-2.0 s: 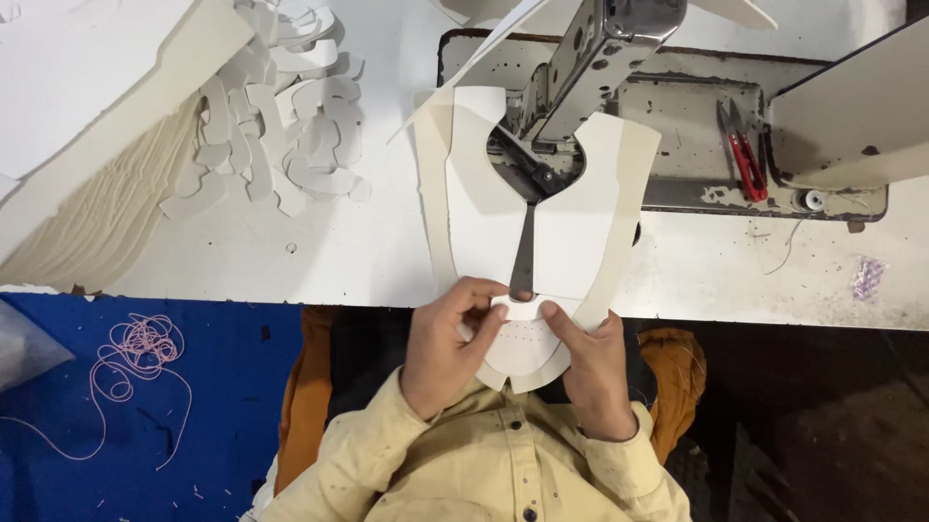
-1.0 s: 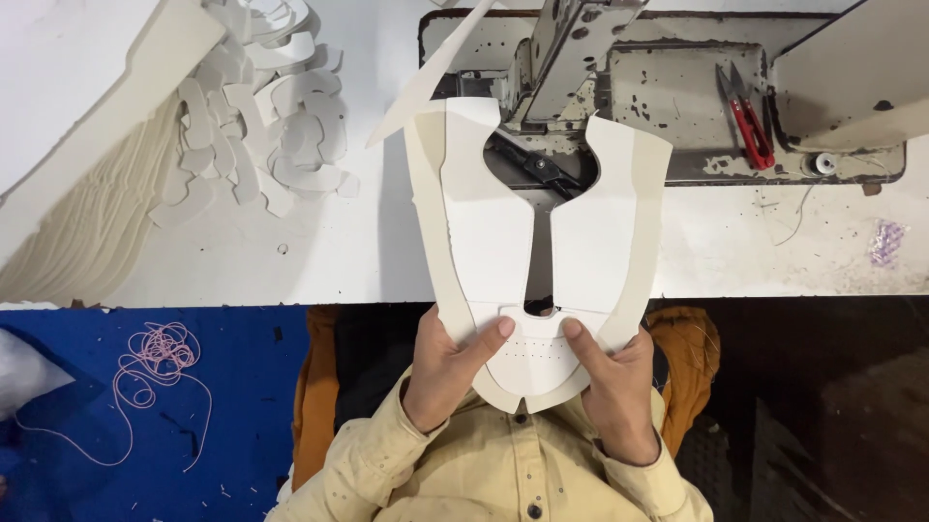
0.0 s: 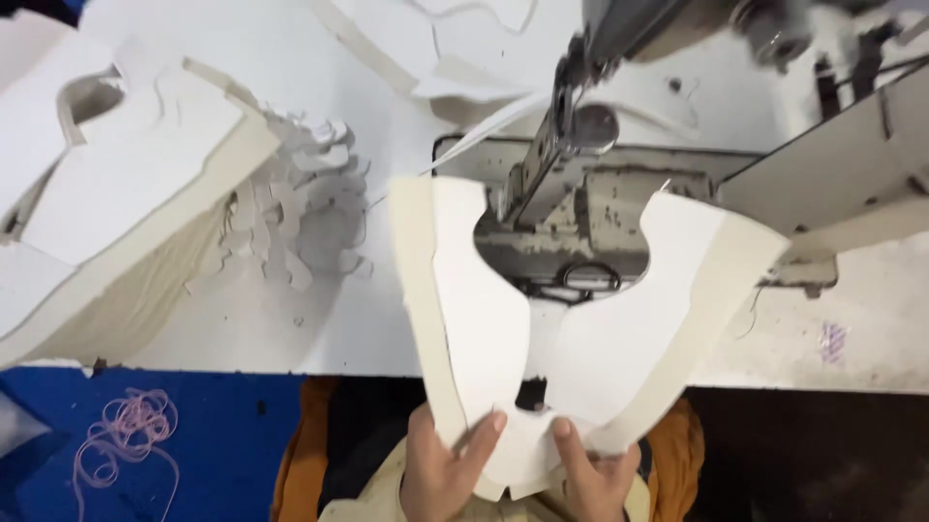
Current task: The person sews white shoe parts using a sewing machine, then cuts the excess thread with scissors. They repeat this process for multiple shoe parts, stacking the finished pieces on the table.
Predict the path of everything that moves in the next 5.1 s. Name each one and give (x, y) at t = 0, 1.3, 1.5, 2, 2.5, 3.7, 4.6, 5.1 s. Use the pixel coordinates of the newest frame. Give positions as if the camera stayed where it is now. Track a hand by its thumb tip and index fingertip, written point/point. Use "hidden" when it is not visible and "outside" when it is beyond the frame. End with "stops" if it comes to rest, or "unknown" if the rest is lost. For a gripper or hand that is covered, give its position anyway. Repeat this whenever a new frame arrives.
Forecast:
white shoe upper with cream lining: (544, 345) (586, 146) (588, 140) (564, 133) (569, 133) (562, 160) (579, 150) (601, 140)
small white curved patch: (528, 423) (592, 165) (592, 165) (584, 157) (583, 155) (561, 158) (557, 118) (558, 92)
left hand: (498, 427)/(496, 404) (569, 139)/(567, 122) (571, 139)/(576, 117) (571, 141)/(565, 130) (560, 145)/(549, 137) (547, 176)/(540, 160) (548, 124)/(558, 116) (546, 112)/(543, 115)
right hand: (565, 431)/(589, 404) (635, 159)/(667, 129) (635, 155)/(675, 115) (615, 159)/(620, 140) (606, 165)/(607, 142) (586, 184)/(591, 151) (636, 218)/(639, 157) unknown

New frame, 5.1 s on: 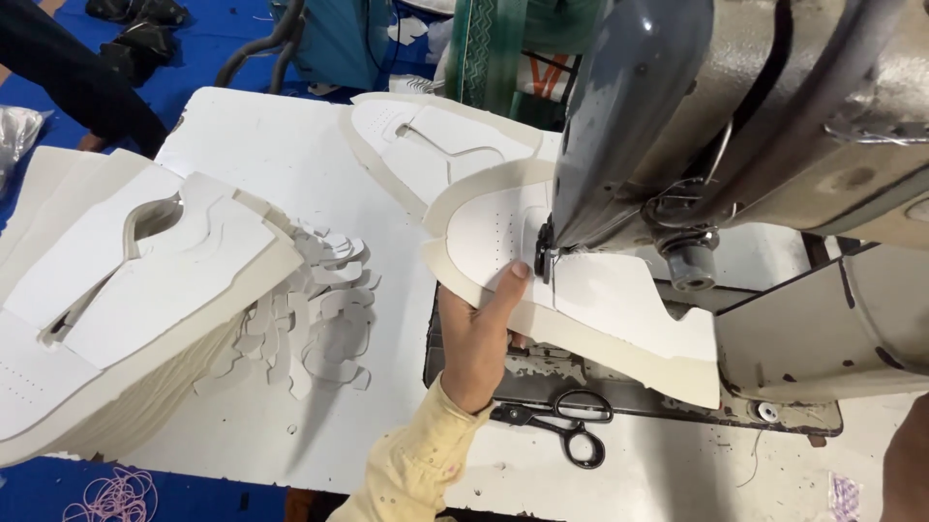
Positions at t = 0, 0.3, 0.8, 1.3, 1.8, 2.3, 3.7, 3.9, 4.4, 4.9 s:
white shoe upper with cream lining: (569, 290) (568, 294) (519, 287) (493, 304) (493, 304) (493, 304) (499, 287) (507, 288) (497, 301) (486, 294)
small white curved patch: (534, 246) (533, 249) (514, 283) (498, 290) (498, 290) (498, 290) (505, 271) (506, 274) (514, 288) (517, 277)
white shoe upper with cream lining: (439, 286) (439, 286) (439, 286) (316, 278) (315, 324) (287, 310) (416, 146) stops
black scissors: (540, 416) (540, 416) (540, 416) (515, 459) (527, 443) (523, 443) (513, 398) stops
left hand: (521, 268)/(522, 263) (520, 273)/(523, 266) (506, 394)/(507, 396) (403, 278)/(420, 273) (392, 335)/(390, 321) (339, 338)/(337, 319) (497, 298)/(484, 277) (505, 306)/(488, 277) (504, 323)/(495, 308) (511, 298)/(504, 289)

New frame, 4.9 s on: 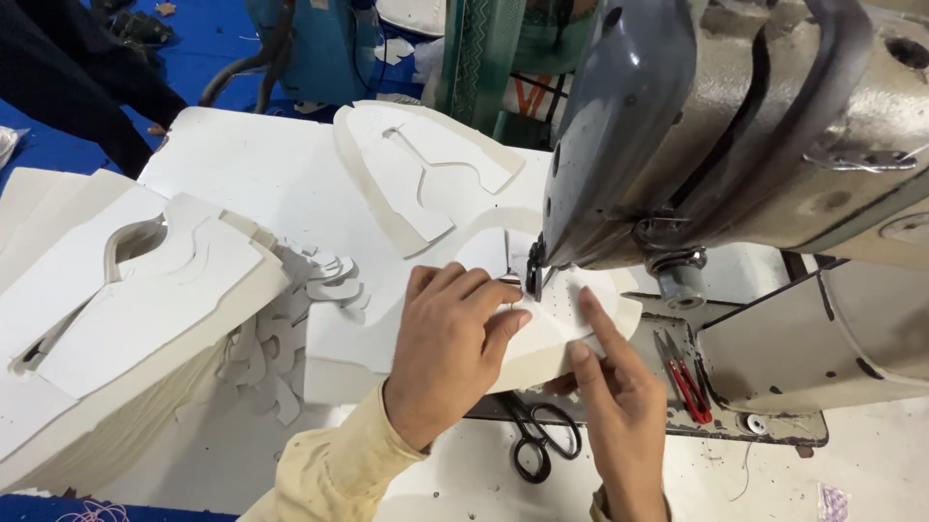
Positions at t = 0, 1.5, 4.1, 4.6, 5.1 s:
white shoe upper with cream lining: (501, 312) (502, 305) (501, 234) stops
small white curved patch: (530, 294) (548, 276) hidden hidden hidden
white shoe upper with cream lining: (102, 297) (102, 297) (153, 298) (151, 281) (140, 360)
left hand: (525, 316)/(517, 306) (500, 295)/(512, 257) (102, 317)/outside (98, 337)/outside (101, 434)/outside
right hand: (573, 347)/(587, 299) (609, 306)/(607, 273) unknown

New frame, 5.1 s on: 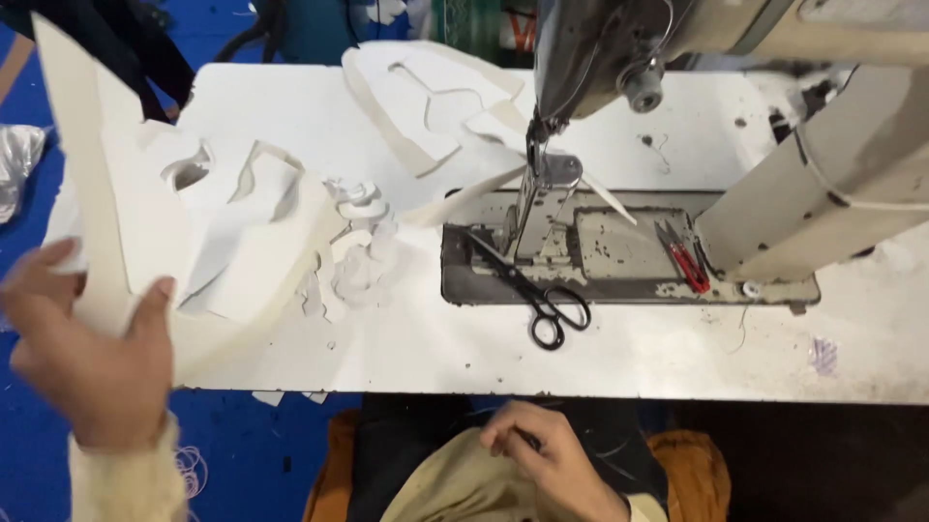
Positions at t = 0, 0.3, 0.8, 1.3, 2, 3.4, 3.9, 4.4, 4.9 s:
white shoe upper with cream lining: (181, 246) (439, 337) (506, 292) (500, 289) (502, 283) (496, 283) (495, 298) (488, 298) (485, 299)
small white curved patch: hidden hidden hidden (389, 235) (419, 312) (491, 344) (490, 352) (489, 364) (502, 361)
left hand: (161, 285)/(81, 271) (341, 338)/(318, 302) (449, 327)/(440, 322) (410, 272)/(407, 261) (414, 320)/(405, 281) (479, 355)/(476, 338) (472, 353)/(468, 337) (468, 365)/(462, 348) (485, 359)/(478, 345)
right hand: (504, 429)/(487, 433) (476, 479)/(478, 432) (570, 362)/(577, 347) (546, 334)/(550, 328) (547, 334)/(548, 329) (542, 341)/(542, 332) (549, 359)/(546, 353) (531, 356)/(525, 347) (534, 356)/(526, 348)

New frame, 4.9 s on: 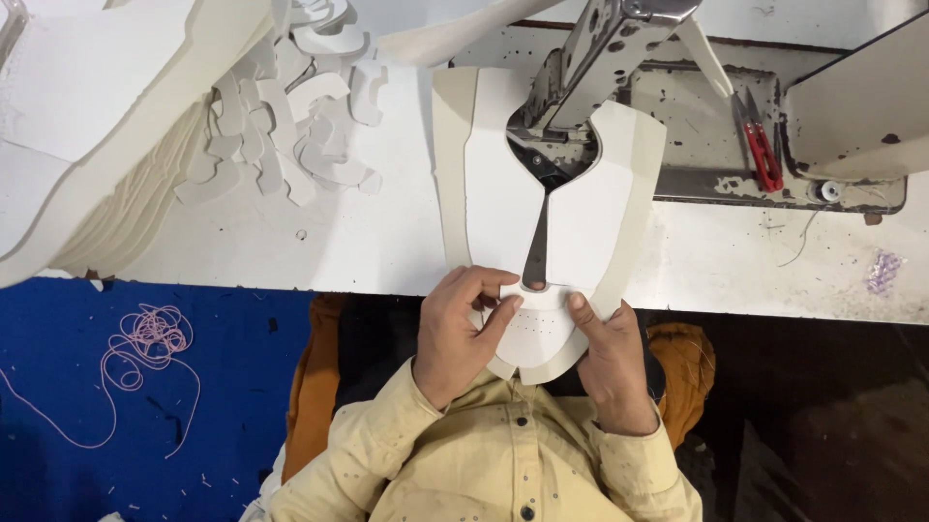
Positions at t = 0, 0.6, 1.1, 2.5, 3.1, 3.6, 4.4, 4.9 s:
white shoe upper with cream lining: (540, 236) (551, 245) (577, 268) (569, 270) (568, 271) (568, 272) (568, 267) (596, 241)
small white curved patch: (534, 299) (544, 305) (573, 336) (563, 335) (563, 337) (563, 336) (563, 334) (573, 320)
left hand: (516, 300)/(510, 281) (478, 293)/(465, 280) (554, 335)/(550, 310) (538, 339)/(539, 309) (537, 340)/(535, 309) (537, 339)/(537, 310) (539, 334)/(533, 301) (546, 322)/(542, 294)
right hand: (572, 295)/(560, 280) (574, 305)/(572, 285) (607, 335)/(607, 311) (596, 336)/(602, 310) (594, 342)/(600, 314) (594, 340)/(600, 313) (594, 341)/(596, 317) (605, 331)/(621, 306)

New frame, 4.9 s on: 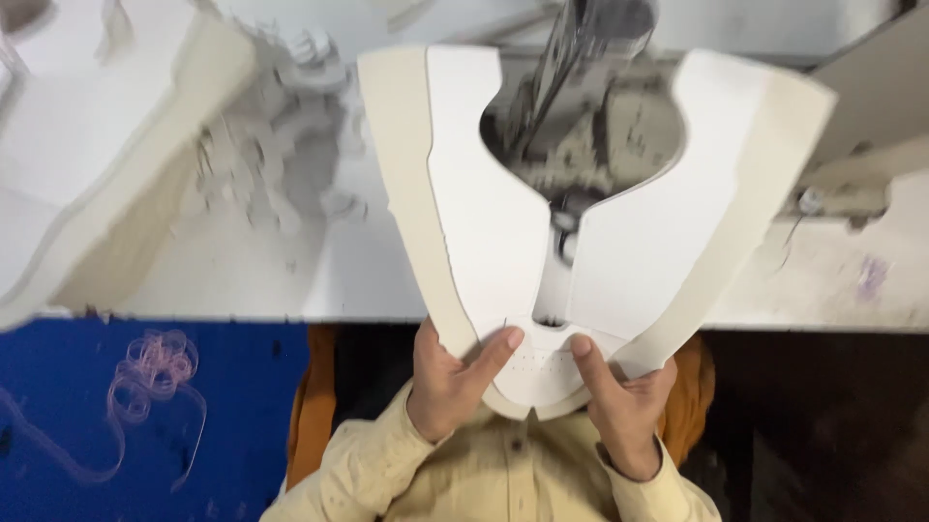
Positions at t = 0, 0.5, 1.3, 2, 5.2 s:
white shoe upper with cream lining: (563, 254) (591, 34) outside outside (576, 16)
small white curved patch: (546, 335) (586, 122) (621, 15) (596, 26) outside
left hand: (516, 340)/(512, 311) (549, 109)/(528, 60) outside outside (573, 153)/(569, 139)
right hand: (580, 343)/(595, 316) (636, 121)/(685, 69) (676, 4)/outside (626, 51)/(631, 11) unknown

